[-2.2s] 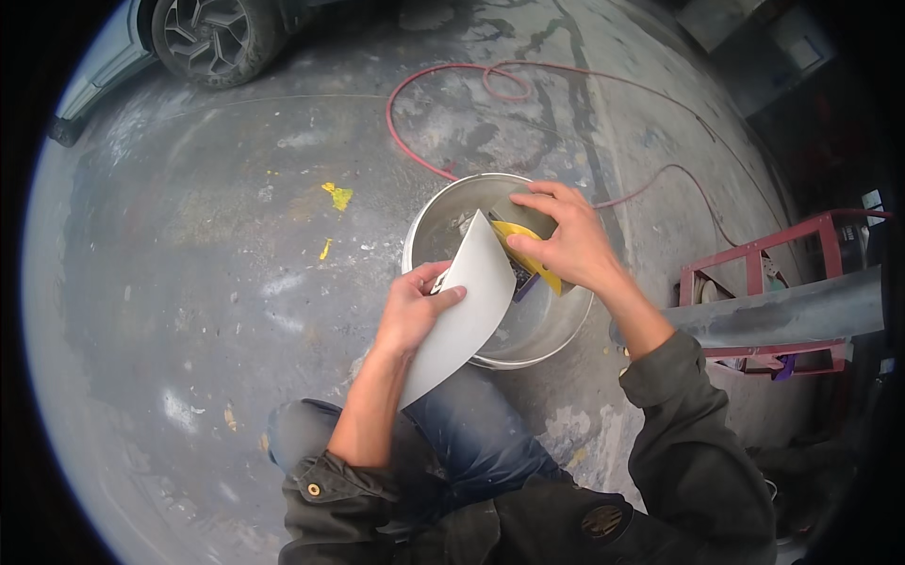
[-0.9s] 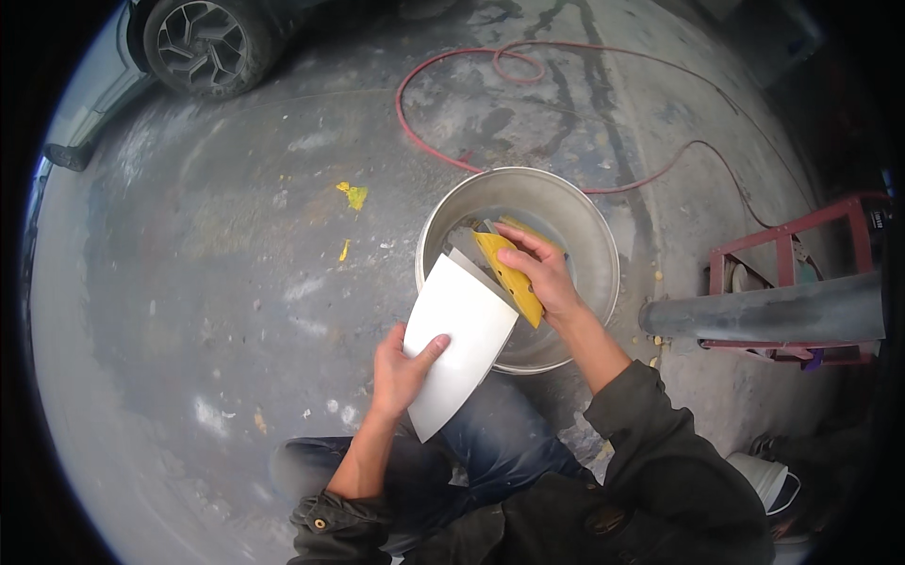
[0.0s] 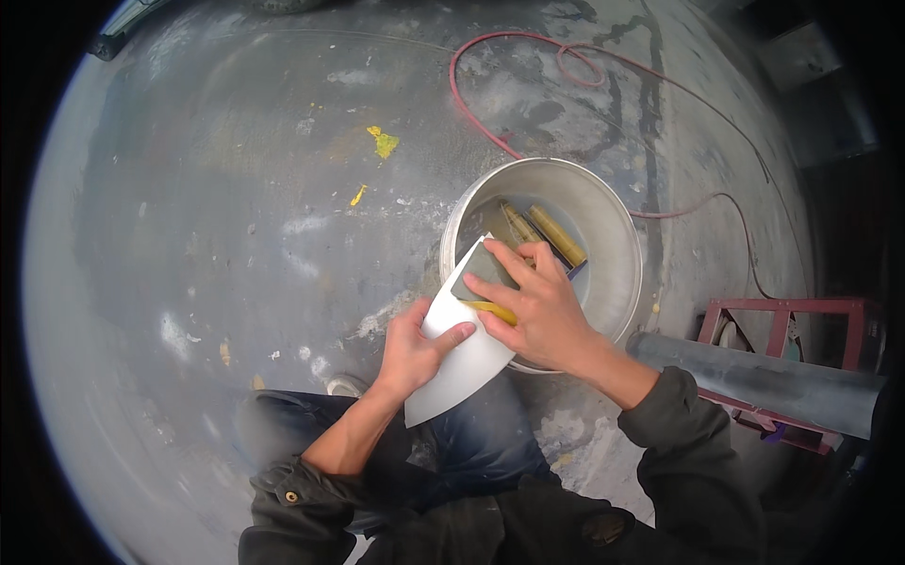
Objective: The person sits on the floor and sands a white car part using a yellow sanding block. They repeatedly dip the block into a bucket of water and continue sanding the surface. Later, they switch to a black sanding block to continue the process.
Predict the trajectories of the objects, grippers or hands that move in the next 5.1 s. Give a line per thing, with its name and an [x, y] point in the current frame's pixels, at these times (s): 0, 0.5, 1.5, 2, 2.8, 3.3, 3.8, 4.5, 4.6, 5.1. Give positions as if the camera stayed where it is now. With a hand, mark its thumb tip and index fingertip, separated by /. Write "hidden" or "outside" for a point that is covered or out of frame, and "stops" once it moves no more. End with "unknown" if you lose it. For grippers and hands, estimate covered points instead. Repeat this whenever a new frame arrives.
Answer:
white curved car part: [458, 346] [472, 360] [485, 330] [478, 347] [483, 338] [469, 354] [465, 359] [473, 347] stops
yellow sanding block with gray back: [495, 287] [489, 295] [543, 239] [516, 279] [548, 246] [505, 268] [496, 281] [518, 275] [509, 277] [516, 255]
left hand: [469, 325]/[451, 310] [483, 327]/[459, 317] [482, 328]/[461, 317] [485, 327]/[468, 311] [480, 326]/[466, 310] [475, 329]/[466, 312] [476, 330]/[467, 309] stops
right hand: [488, 311]/[473, 274] [490, 315]/[473, 278] [541, 267]/[528, 229] [522, 319]/[486, 298] [541, 286]/[518, 252] [497, 293]/[487, 258] [492, 309]/[475, 273] [517, 310]/[492, 283] [510, 312]/[483, 287] [509, 294]/[483, 272]

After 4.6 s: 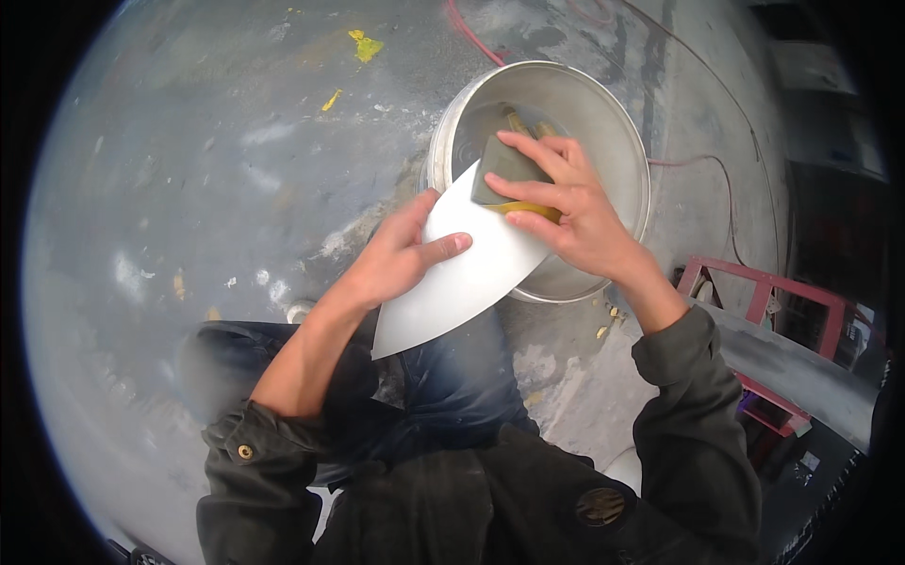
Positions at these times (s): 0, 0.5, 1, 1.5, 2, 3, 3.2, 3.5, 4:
white curved car part: [464, 260] [466, 256] [456, 263] [476, 248] [451, 268] [462, 257] [476, 243] [477, 243] [465, 135]
yellow sanding block with gray back: [518, 179] [529, 154] [475, 177] [570, 147] [500, 182] [518, 164] [587, 196] [587, 226] [626, 240]
left hand: [469, 236]/[462, 209] [469, 237]/[463, 211] [468, 236]/[461, 209] [470, 235]/[460, 211] [467, 238]/[457, 213] [465, 238]/[455, 214] [467, 235]/[456, 211] [461, 231]/[455, 216] [377, 87]/[413, 87]
right hand: [514, 221]/[487, 187] [515, 200]/[487, 170] [489, 209]/[458, 180] [559, 171]/[546, 131] [493, 219]/[485, 174] [512, 197]/[512, 154] [570, 180]/[583, 147] [579, 203]/[596, 171] [630, 216]/[647, 186]

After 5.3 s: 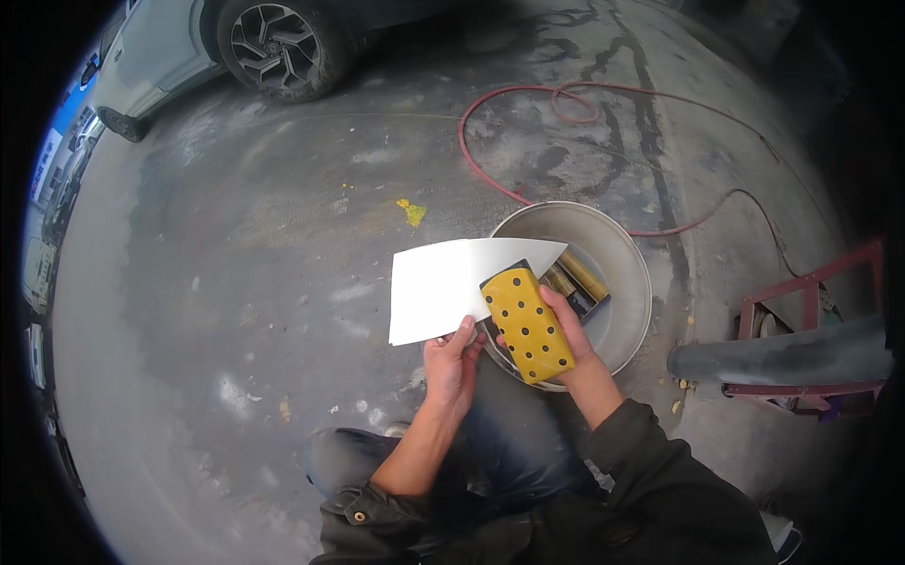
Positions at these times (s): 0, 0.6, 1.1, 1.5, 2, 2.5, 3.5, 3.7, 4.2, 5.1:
white curved car part: [460, 281] [463, 297] [461, 314] [469, 319] [467, 312] [460, 308] [449, 311] [455, 315] [459, 315] [451, 309]
yellow sanding block with gray back: [526, 322] [530, 330] [524, 335] [578, 314] [522, 295] [490, 322] [476, 326] [490, 311] [501, 312] [472, 334]
left hand: [466, 317]/[463, 307] [450, 316]/[425, 290] [461, 298]/[430, 292] [450, 290]/[431, 313] [448, 265]/[432, 293] [451, 257]/[433, 289] [452, 255]/[430, 288] [456, 252]/[434, 288] [453, 257]/[433, 291] [453, 259]/[430, 293]
right hand: [545, 286]/[505, 291] [531, 291]/[503, 301] [526, 298]/[498, 301] [564, 299]/[572, 272] [516, 319]/[503, 290] [510, 342]/[483, 337] [499, 345]/[470, 340] [502, 341]/[471, 335] [510, 338]/[479, 336] [496, 350]/[463, 349]

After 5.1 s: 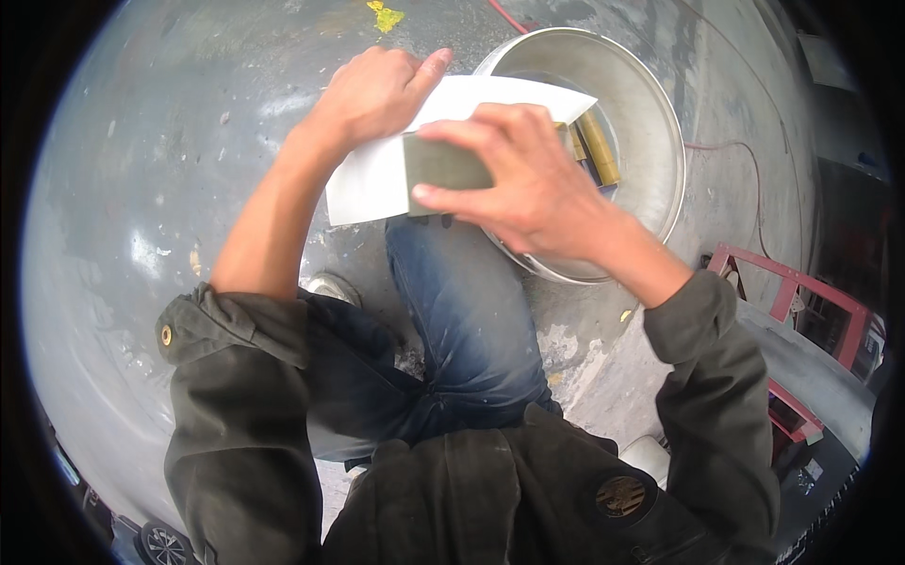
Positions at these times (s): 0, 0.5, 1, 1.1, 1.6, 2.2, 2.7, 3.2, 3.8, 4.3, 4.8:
white curved car part: [424, 130] [450, 143] [450, 140] [442, 142] [445, 144] [451, 149] [443, 165] [427, 167] [434, 163] [423, 164] [432, 163]
yellow sanding block with gray back: [455, 172] [616, 140] [489, 205] [495, 205] [481, 209] [572, 152] [550, 169] [509, 156] [591, 128] [520, 162] [564, 142]
left hand: [449, 58]/[396, 103] [459, 55]/[410, 97] [472, 54]/[412, 94] [467, 56]/[413, 97] [474, 58]/[415, 97] [443, 66]/[394, 112] [434, 81]/[392, 123] [427, 87]/[389, 128] [407, 92]/[374, 133] [400, 93]/[369, 131] [422, 88]/[399, 102]
right hand: [485, 203]/[440, 193] [605, 183]/[583, 146] [526, 236]/[471, 230] [537, 232]/[483, 227] [522, 240]/[470, 230] [548, 184]/[558, 135] [541, 199]/[537, 150] [498, 189]/[498, 134] [546, 143]/[559, 97] [512, 190]/[508, 142] [533, 173]/[540, 124]

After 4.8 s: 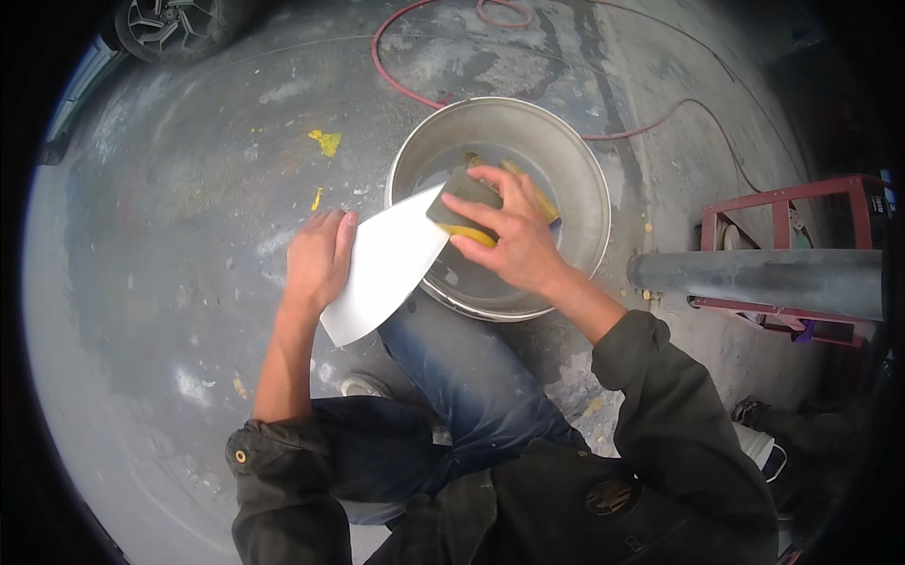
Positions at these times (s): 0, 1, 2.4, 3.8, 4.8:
yellow sanding block with gray back: [470, 209] [435, 257] [450, 258] [509, 195] [480, 198]
left hand: [353, 214]/[346, 227] [384, 206]/[376, 234] [397, 201]/[383, 227] stops
right hand: [458, 244]/[441, 205] [452, 278]/[420, 248] [469, 283]/[432, 271] [490, 236]/[474, 199] [455, 225]/[448, 183]

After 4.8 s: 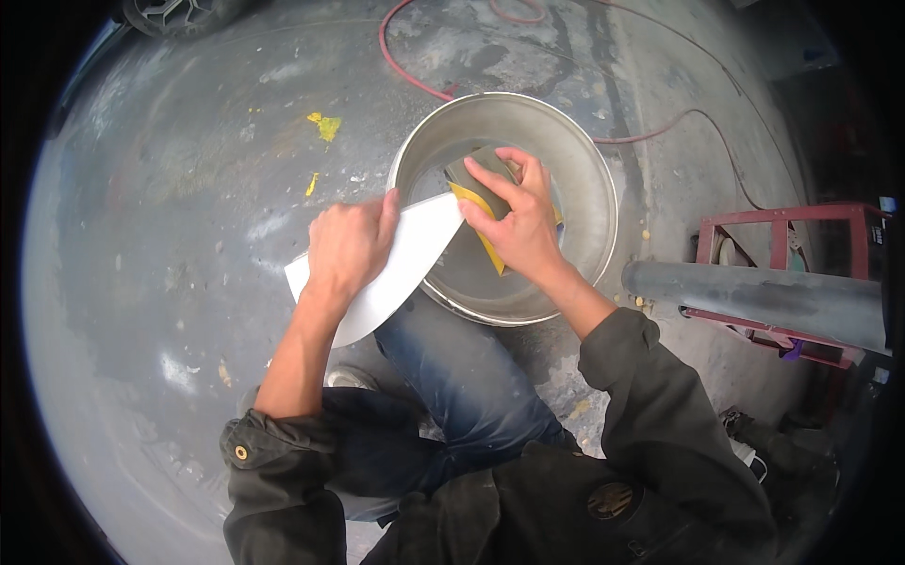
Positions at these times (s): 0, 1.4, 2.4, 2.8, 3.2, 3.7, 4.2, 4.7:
yellow sanding block with gray back: [485, 198] [510, 195] [530, 233] [540, 219] [519, 214] [481, 184] [494, 190] [453, 226]
left hand: [394, 195]/[378, 218] [381, 221]/[345, 242] [380, 228]/[348, 246] [384, 223]/[350, 243] [389, 221]/[352, 241] [389, 225]/[355, 241] [390, 214]/[359, 234] [399, 186]/[372, 215]
right hand: [457, 223]/[454, 180] [499, 211]/[496, 171] [518, 217]/[518, 184] [557, 174]/[514, 185] [510, 197]/[506, 165] [470, 216]/[458, 175] [490, 236]/[468, 199] [474, 265]/[433, 260]

